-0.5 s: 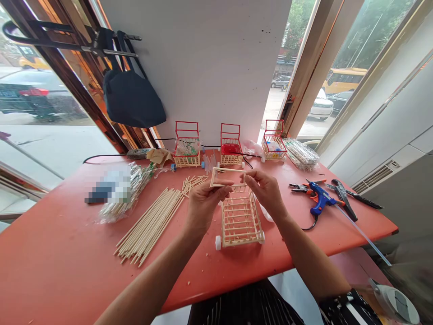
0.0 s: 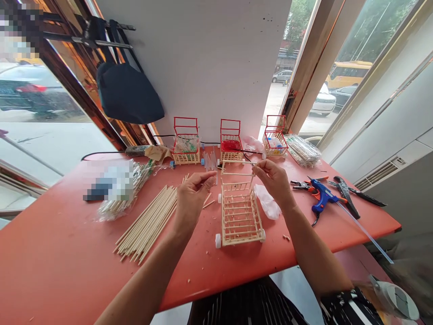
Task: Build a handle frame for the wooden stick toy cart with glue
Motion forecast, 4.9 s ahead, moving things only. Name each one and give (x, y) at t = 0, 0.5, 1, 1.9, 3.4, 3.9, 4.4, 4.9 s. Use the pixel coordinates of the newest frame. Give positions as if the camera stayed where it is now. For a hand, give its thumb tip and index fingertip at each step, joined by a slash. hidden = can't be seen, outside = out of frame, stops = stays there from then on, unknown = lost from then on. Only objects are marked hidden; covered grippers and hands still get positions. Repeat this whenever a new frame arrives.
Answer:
left hand: (215, 178)/(216, 172) (221, 180)/(222, 178) (222, 179)/(221, 177) (223, 178)/(223, 178) stops

